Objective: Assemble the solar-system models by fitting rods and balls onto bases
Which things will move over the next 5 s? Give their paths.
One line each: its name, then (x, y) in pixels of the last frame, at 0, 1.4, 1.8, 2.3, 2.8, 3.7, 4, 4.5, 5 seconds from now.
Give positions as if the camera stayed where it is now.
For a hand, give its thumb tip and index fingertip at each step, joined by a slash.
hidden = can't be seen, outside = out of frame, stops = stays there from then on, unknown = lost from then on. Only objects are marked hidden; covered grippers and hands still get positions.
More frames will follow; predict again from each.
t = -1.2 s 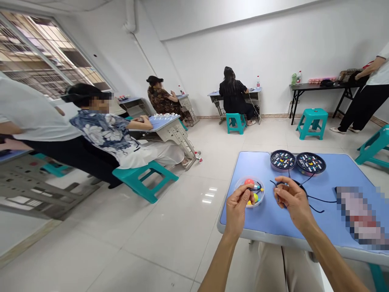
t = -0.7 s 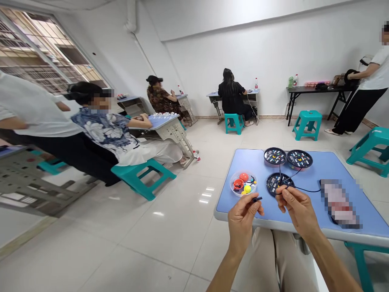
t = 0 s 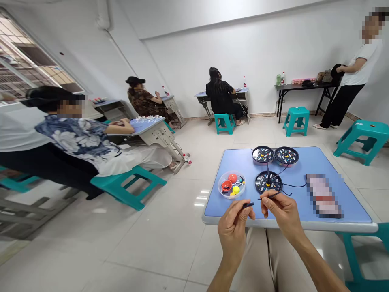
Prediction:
thin black curved rod: (275, 195) (277, 194) (276, 195) (277, 195) (275, 199) (269, 163) (269, 165) (270, 171) (269, 173)
short dark blue connector: (248, 205) (251, 198) (254, 200) (255, 200) (257, 202) (262, 165) (260, 167) (263, 171) (262, 173)
left hand: (248, 207)/(251, 203) (252, 201)/(254, 198) (254, 201)/(257, 198) (256, 201)/(259, 198) (256, 203)/(259, 201) (264, 168)/(262, 163) (262, 165)/(263, 168) (262, 171)/(262, 171) (266, 172)/(265, 175)
right hand: (264, 198)/(261, 201) (265, 192)/(264, 201) (265, 192)/(266, 203) (267, 194)/(267, 205) (261, 195)/(263, 210) (270, 171)/(264, 171) (267, 168)/(267, 170) (270, 173)/(265, 175) (270, 174)/(266, 178)

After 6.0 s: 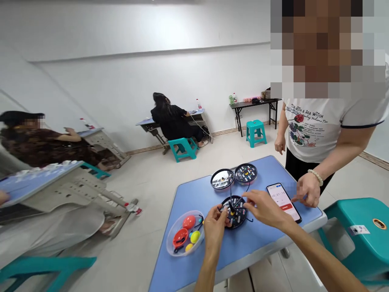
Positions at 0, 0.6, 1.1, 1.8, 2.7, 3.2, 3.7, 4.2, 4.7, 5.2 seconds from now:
thin black curved rod: hidden hidden hidden (195, 218) (198, 222) (195, 224) (197, 216) (205, 228) (232, 263) (280, 237)
short dark blue connector: hidden hidden hidden hidden hidden hidden (183, 226) (188, 246) (203, 269) (247, 264)
left hand: (231, 205)/(225, 204) (179, 249)/(182, 238) (184, 245)/(188, 232) (176, 243)/(187, 234) (179, 238)/(189, 235) (186, 231)/(191, 238) (180, 221)/(189, 225) (184, 248)/(193, 242) (205, 277)/(206, 262) (248, 271)/(247, 260)
right hand: (250, 200)/(245, 200) (213, 244)/(211, 250) (200, 225)/(202, 230) (199, 219)/(196, 224) (198, 220)/(191, 223) (190, 219)/(190, 223) (189, 219)/(190, 227) (199, 234)/(198, 242) (222, 278)/(226, 275) (275, 245)/(271, 247)

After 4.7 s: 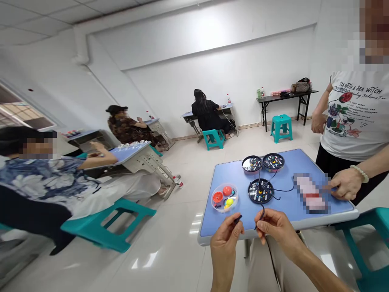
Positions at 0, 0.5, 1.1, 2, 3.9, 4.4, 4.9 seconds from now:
thin black curved rod: (262, 216) (304, 206) (306, 208) (302, 209) (299, 212) (288, 219) (278, 202)
short dark blue connector: (238, 218) (273, 220) (285, 222) (283, 222) hidden (271, 223) (266, 210)
left hand: (240, 222)/(240, 216) (275, 224)/(273, 218) (285, 225)/(288, 220) (284, 225)/(284, 221) unknown
right hand: (256, 221)/(256, 224) (299, 210)/(294, 213) (302, 212)/(296, 216) (298, 211)/(292, 216) (286, 214)/(281, 221) (276, 222)/(271, 226) (270, 208)/(268, 210)

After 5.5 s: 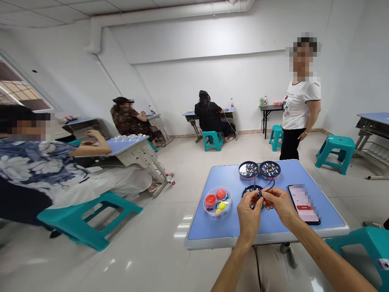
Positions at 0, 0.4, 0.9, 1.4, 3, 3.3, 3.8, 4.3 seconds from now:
thin black curved rod: (269, 187) (262, 178) (260, 181) (259, 181) hidden hidden hidden hidden
short dark blue connector: (258, 194) (251, 186) (253, 187) (253, 187) hidden hidden hidden hidden
left hand: (262, 197)/(262, 192) (251, 186)/(254, 184) (253, 187)/(256, 184) (252, 187)/(256, 185) (214, 224)/(216, 216) (214, 218)/(212, 207) (215, 217)/(216, 209) (216, 217)/(216, 212)
right hand: (261, 192)/(261, 194) (272, 179)/(266, 178) (258, 182)/(257, 187) (258, 183)/(256, 188) unknown

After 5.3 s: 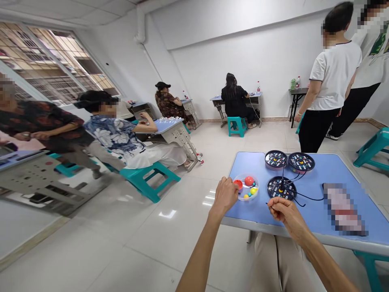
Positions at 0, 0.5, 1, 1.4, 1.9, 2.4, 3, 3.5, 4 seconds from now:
thin black curved rod: (272, 205) (273, 201) (281, 202) (283, 198) (281, 199) (276, 198) (280, 197) (280, 196) (281, 204)
short dark blue connector: hidden hidden (248, 187) (260, 197) (241, 190) (257, 196) (268, 197) (268, 197) (273, 199)
left hand: (234, 188)/(239, 192) (239, 188)/(241, 191) (246, 187)/(247, 192) (262, 200)/(265, 196) (242, 191)/(243, 188) (259, 200)/(259, 194) (267, 199)/(269, 194) (267, 199)/(267, 194) (272, 199)/(273, 195)
right hand: (273, 207)/(269, 207) (275, 200)/(272, 201) (282, 202)/(278, 198) (282, 196)/(276, 196) (279, 198)/(275, 197) (274, 194)/(270, 198) (279, 194)/(276, 201) (278, 195)/(276, 203) (281, 204)/(279, 216)

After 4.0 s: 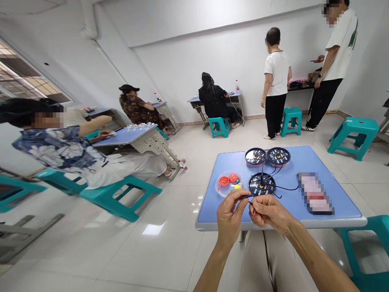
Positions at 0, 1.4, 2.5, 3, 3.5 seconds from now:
thin black curved rod: (255, 202) (256, 195) (260, 197) (270, 198) (260, 165)
short dark blue connector: (248, 198) (246, 197) (253, 200) (264, 200) (257, 172)
left hand: (246, 199)/(248, 194) (245, 199)/(247, 193) (252, 203)/(253, 197) (264, 204)/(267, 197) (259, 178)/(258, 168)
right hand: (253, 202)/(254, 214) (256, 194)/(255, 203) (259, 197)/(256, 209) (266, 198)/(267, 200) (262, 167)/(257, 169)

